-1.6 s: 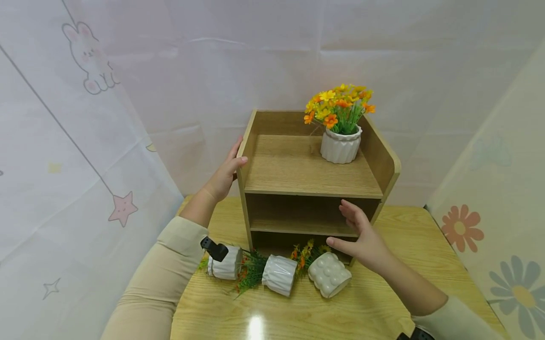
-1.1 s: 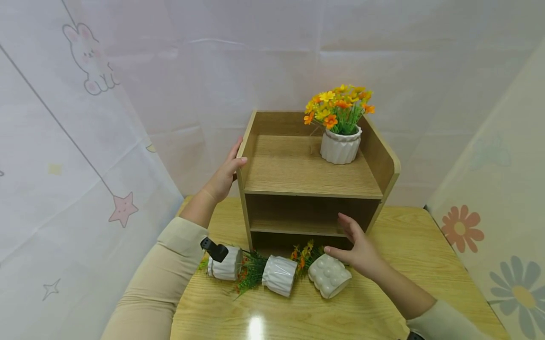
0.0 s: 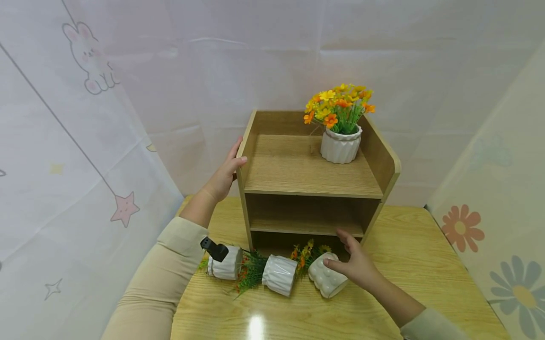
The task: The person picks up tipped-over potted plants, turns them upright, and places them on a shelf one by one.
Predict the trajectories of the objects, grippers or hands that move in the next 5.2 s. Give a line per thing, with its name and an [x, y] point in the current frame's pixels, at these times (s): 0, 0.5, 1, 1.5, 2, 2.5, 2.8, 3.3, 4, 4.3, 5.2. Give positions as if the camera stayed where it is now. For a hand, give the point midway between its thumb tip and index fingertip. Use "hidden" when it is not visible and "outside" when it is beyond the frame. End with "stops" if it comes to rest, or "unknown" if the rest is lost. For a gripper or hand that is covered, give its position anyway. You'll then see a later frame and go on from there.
cream bubble pot with sunflowers: [324, 271] [324, 271] [324, 271] [323, 270] [323, 271] [323, 271] [324, 272] [326, 273] [330, 276] [330, 275] [336, 279]
right hand: [337, 246] [337, 250] [336, 258] [335, 262] [333, 267] [333, 270] [333, 270] [336, 273] [342, 278] [343, 280] [352, 285]

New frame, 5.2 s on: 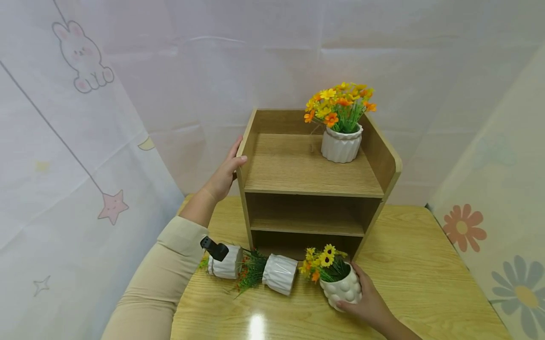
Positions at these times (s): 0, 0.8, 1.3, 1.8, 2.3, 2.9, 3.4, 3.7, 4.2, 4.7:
cream bubble pot with sunflowers: [335, 277] [343, 287] [344, 288] [347, 292] [348, 294] [349, 295] [348, 294] [348, 294] [345, 291] [343, 280]
right hand: [352, 283] [358, 293] [360, 295] [361, 299] [360, 300] [360, 303] [360, 301] [360, 302] [358, 300] [358, 287]

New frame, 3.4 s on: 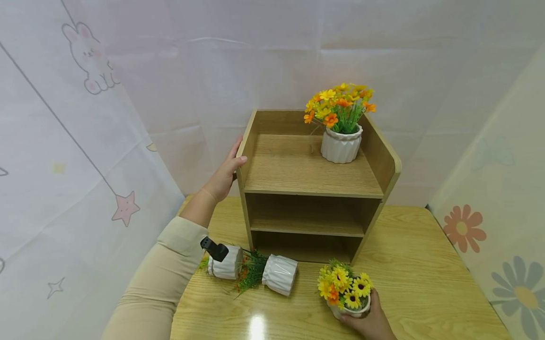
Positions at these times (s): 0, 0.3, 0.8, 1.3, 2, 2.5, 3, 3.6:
cream bubble pot with sunflowers: [347, 294] [348, 294] [345, 291] [342, 280] [340, 254] [341, 239] [345, 218] [353, 189]
right hand: [359, 301] [359, 301] [357, 299] [357, 286] [354, 261] [355, 244] [361, 221] [368, 194]

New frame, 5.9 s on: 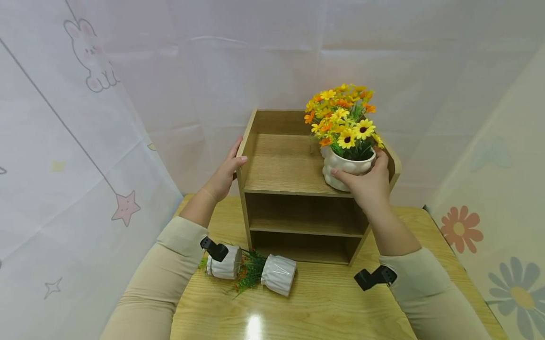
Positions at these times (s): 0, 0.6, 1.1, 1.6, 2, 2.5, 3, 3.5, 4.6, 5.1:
right hand: [361, 156] [360, 156] [361, 157] [365, 162] [367, 168] [359, 179] [343, 193] [325, 205] [298, 228] [290, 239]

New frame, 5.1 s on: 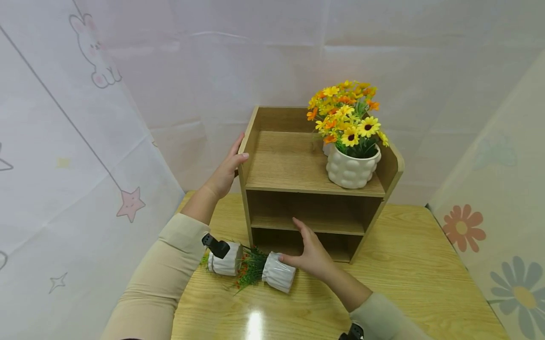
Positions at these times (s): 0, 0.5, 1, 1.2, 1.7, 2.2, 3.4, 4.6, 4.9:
wrinkled white pot with green grass and small orange flowers: [270, 269] [270, 269] [270, 269] [270, 269] [270, 269] [269, 268] [268, 269] [279, 267] [282, 267]
right hand: [292, 238] [282, 249] [277, 256] [277, 258] [277, 262] [277, 266] [276, 270] [290, 271] [292, 271]

